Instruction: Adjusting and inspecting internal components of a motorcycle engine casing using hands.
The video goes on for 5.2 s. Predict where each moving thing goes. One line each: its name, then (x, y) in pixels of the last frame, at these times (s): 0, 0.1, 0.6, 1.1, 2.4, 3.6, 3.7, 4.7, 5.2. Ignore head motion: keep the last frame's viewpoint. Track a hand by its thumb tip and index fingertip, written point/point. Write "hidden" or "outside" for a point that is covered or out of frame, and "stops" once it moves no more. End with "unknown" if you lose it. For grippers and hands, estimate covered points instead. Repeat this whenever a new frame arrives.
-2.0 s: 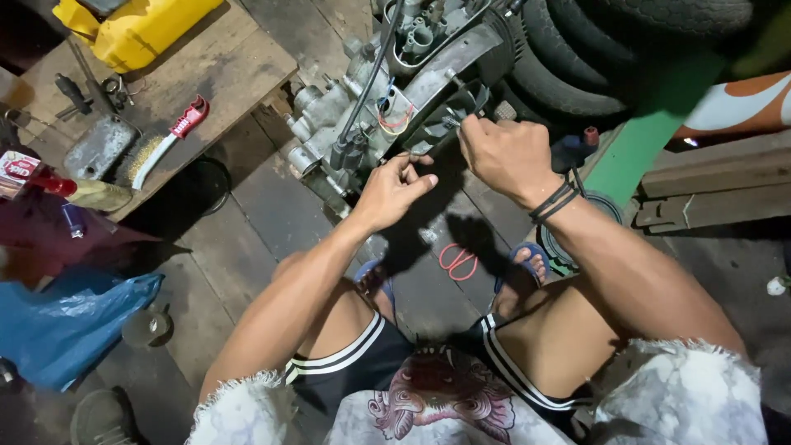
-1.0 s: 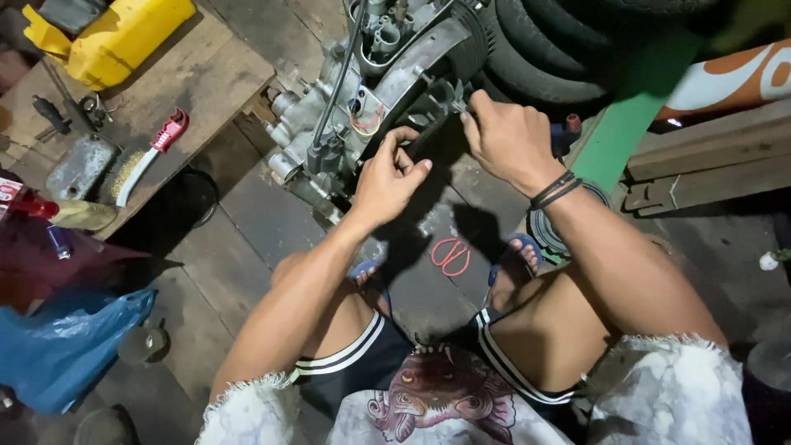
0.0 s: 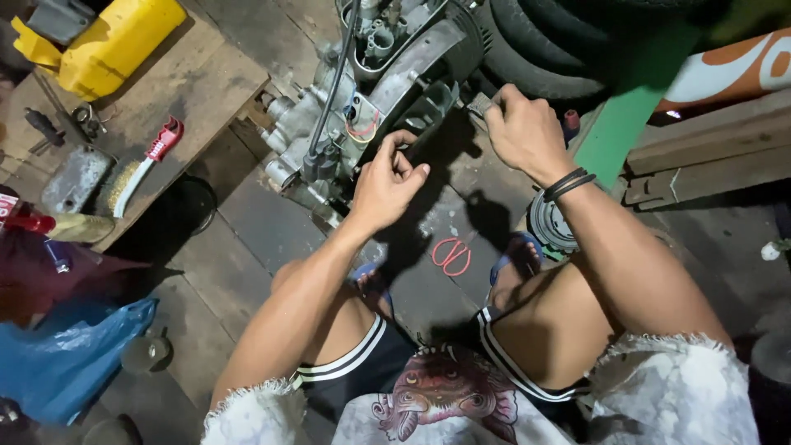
finned metal flywheel fan: (420, 114) (422, 115) (419, 115) (420, 112) (417, 117) (419, 113) (420, 111) (420, 115) (406, 124)
small metal hand tool: (475, 114) (478, 108) (453, 112) hidden (444, 117) (450, 107) (448, 116) (449, 123) (461, 107)
left hand: (423, 173)/(411, 145) (423, 174)/(411, 146) (422, 172)/(411, 143) (424, 170)/(413, 142) (420, 173)/(409, 143) (417, 170)/(405, 142) (417, 169)/(405, 142) (420, 174)/(408, 143) (437, 205)/(436, 180)
right hand: (497, 111)/(499, 111) (494, 114)/(497, 108) (464, 119)/(473, 116) (455, 115)/(463, 120) (459, 137)/(463, 135) (458, 131)/(468, 126) (459, 131)/(470, 127) (462, 135)/(470, 127) (477, 113)/(478, 97)

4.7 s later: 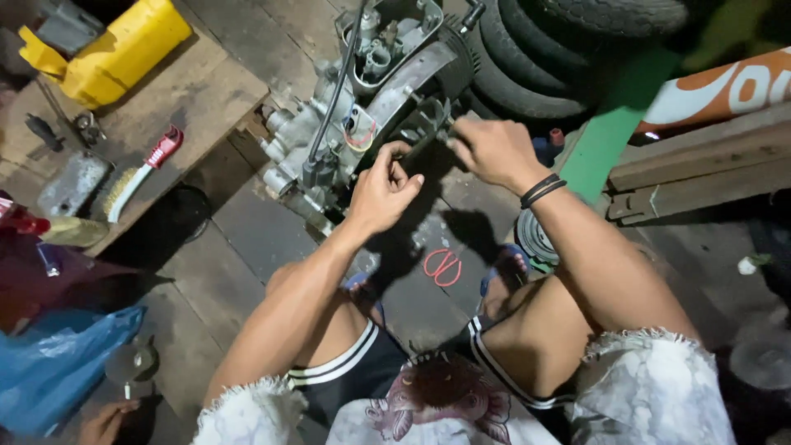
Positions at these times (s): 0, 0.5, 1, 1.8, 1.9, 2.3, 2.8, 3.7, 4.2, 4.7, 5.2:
finned metal flywheel fan: (417, 127) (403, 136) (403, 136) (405, 140) (403, 141) (399, 141) (402, 139) (402, 140) (405, 143) (401, 138) (400, 140)
small metal hand tool: (445, 135) (456, 119) (444, 127) (438, 127) (424, 133) (430, 131) (425, 123) (431, 129) stops
left hand: (417, 183)/(406, 154) (435, 213)/(433, 189) (426, 216)/(425, 190) (433, 218)/(431, 192) stops
right hand: (457, 146)/(465, 139) (471, 125)/(472, 110) (450, 134)/(449, 129) (447, 137)/(461, 132) (430, 140)/(446, 137) (438, 140)/(451, 139) (426, 138)/(440, 137) (437, 142)/(446, 136) (434, 141)/(440, 140) (441, 132)/(451, 133) (438, 133)/(449, 137)

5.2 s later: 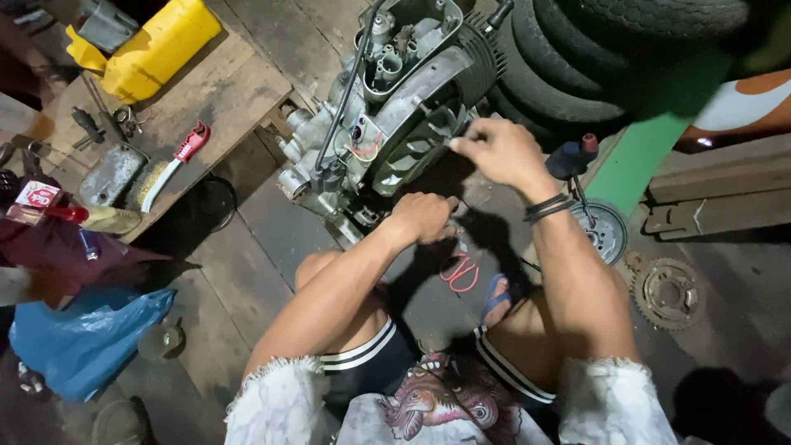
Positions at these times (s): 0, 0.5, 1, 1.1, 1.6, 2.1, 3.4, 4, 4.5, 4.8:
right hand: (456, 146)/(468, 149) (441, 147)/(452, 145) (448, 144)/(462, 149) (446, 144)/(463, 149) (443, 145)/(456, 147) (440, 144)/(456, 149) (436, 144)/(453, 149) (448, 141)/(465, 146) (443, 139)/(465, 144) (448, 133)/(475, 145)

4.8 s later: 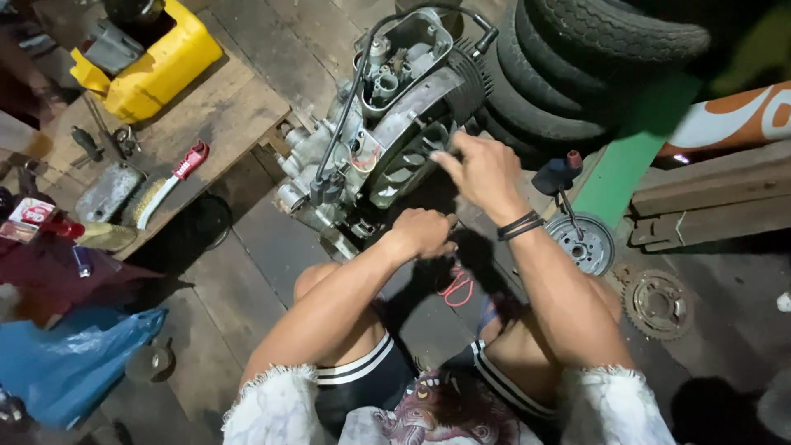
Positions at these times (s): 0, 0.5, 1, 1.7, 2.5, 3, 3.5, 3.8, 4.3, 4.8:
small metal hand tool: (438, 148) (435, 150) (441, 146) (487, 154) (439, 153) (444, 152) (449, 151) (444, 151) stops
left hand: (448, 247)/(448, 220) (448, 247)/(446, 222) (451, 245)/(449, 221) (446, 249)/(450, 224) (439, 249)/(439, 222) (433, 249)/(434, 224) (432, 246)/(432, 222) (432, 246)/(432, 223) (435, 246)/(434, 221) (439, 244)/(439, 219)
right hand: (439, 150)/(464, 161) (431, 158)/(455, 162) (447, 149)/(465, 155) (501, 163)/(518, 160) (444, 164)/(453, 164) (450, 161)/(452, 163) (455, 156)/(457, 168) (452, 157)/(458, 170) (448, 155)/(452, 171) (447, 157)/(443, 175)

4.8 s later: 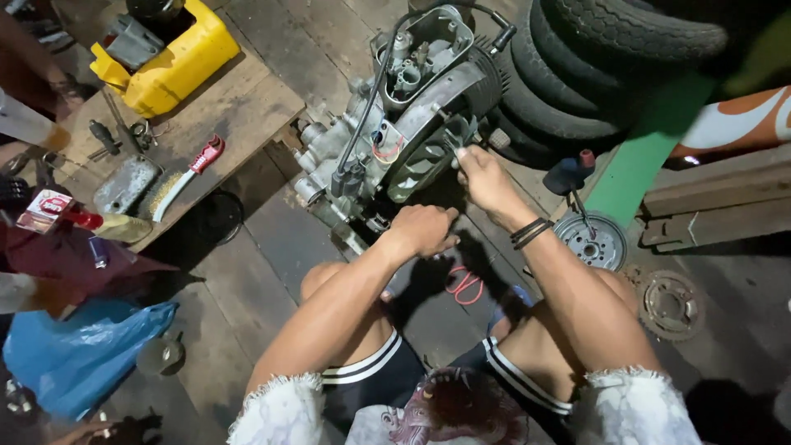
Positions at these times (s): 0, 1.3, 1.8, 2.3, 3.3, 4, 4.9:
small metal hand tool: (454, 146) (453, 148) (457, 144) (466, 154) (479, 138) (460, 142) (456, 137)
right hand: (461, 151)/(456, 170) (457, 151)/(456, 163) (464, 152)/(458, 166) (476, 161)/(471, 176) (483, 160)/(486, 160) (466, 166)/(470, 163) (475, 156)/(475, 157)

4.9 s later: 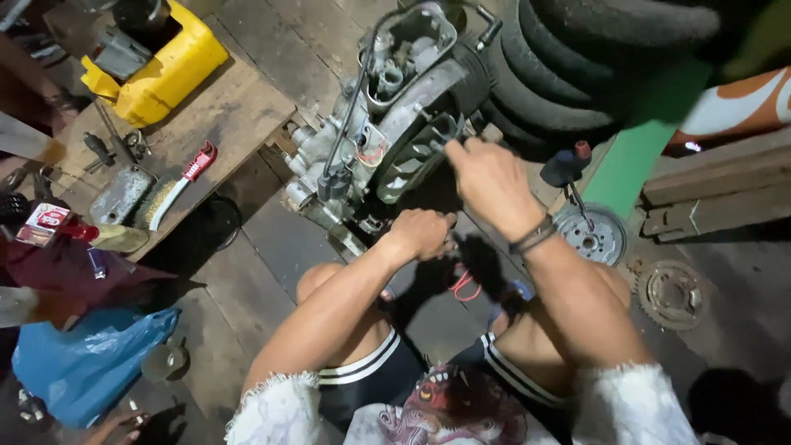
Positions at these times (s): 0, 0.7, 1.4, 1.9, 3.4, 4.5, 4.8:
small metal hand tool: (441, 140) (444, 140) (460, 140) (464, 150) (455, 156) (447, 143) (445, 143)
right hand: (460, 158)/(461, 160) (458, 156)/(457, 163) (476, 166)/(476, 160) (485, 165)/(489, 164) (460, 165)/(470, 166) (450, 150)/(460, 153) (448, 149)/(460, 156)

